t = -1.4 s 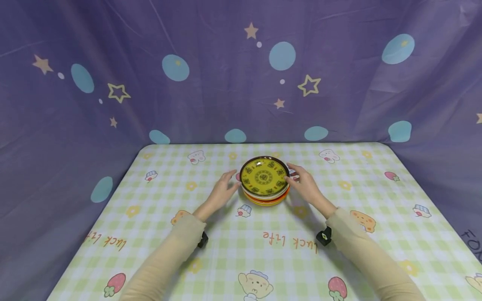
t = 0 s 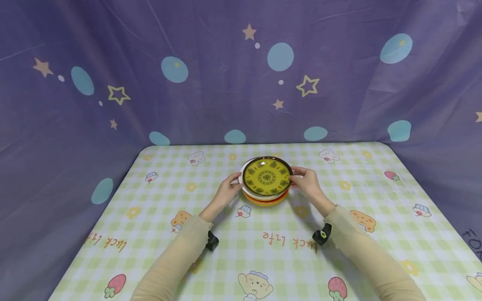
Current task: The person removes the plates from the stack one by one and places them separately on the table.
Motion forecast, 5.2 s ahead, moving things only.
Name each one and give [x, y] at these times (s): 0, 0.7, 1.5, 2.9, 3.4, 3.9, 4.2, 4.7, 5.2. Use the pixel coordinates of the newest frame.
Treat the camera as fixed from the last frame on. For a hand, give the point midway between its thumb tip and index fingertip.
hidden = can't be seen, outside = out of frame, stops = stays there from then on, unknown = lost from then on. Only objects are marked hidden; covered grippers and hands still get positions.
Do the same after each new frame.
yellow patterned plate with dark rim: [267, 176] [280, 167] [301, 165] [318, 179] [318, 183] [320, 185] stops
right hand: [285, 171] [298, 165] [320, 162] [333, 175] [336, 179] [337, 180] [338, 181] [337, 181] [337, 176]

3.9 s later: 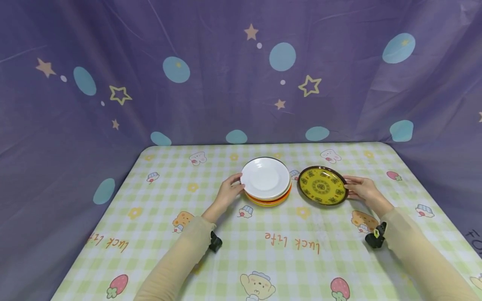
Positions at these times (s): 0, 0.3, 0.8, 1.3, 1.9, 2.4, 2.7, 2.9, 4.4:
right hand: [339, 181] [340, 181] [339, 181] [339, 176] [323, 171] [304, 172] [292, 172] [289, 172] [280, 174]

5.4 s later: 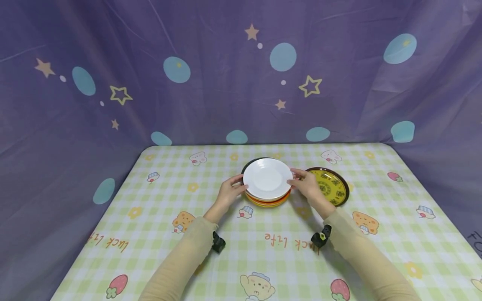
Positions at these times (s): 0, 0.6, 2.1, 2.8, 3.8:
plain white plate: [268, 178] [272, 178] [300, 171] [324, 172] [351, 175]
right hand: [284, 175] [288, 174] [319, 169] [343, 171] [370, 172]

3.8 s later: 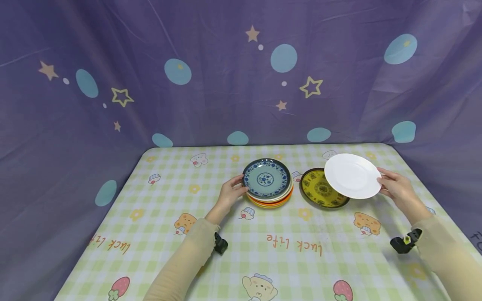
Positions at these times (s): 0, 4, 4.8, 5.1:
plain white plate: [352, 176] [381, 188] stops
right hand: [372, 172] [397, 186] [370, 173] [353, 171]

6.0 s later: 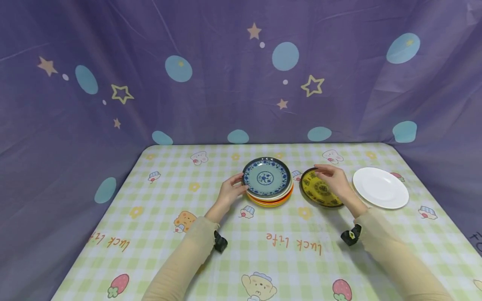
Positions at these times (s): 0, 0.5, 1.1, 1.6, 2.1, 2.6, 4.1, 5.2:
blue floral plate with dark rim: [267, 177] [267, 177] [267, 177] [266, 177] [267, 178] [269, 179] [277, 181] [291, 188]
right hand: [310, 168] [292, 172] [284, 173] [283, 174] [284, 173] [286, 174] [295, 175] [310, 181]

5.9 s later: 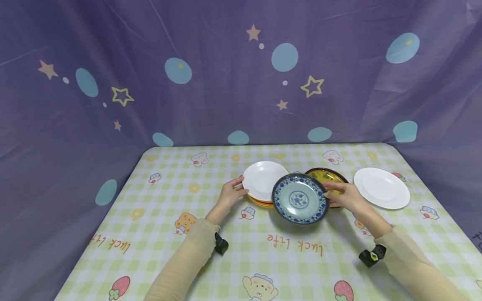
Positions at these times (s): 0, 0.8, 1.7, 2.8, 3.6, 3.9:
blue floral plate with dark rim: [300, 199] [312, 211] [334, 225] [347, 240] stops
right hand: [318, 188] [328, 196] [344, 205] [351, 215] stops

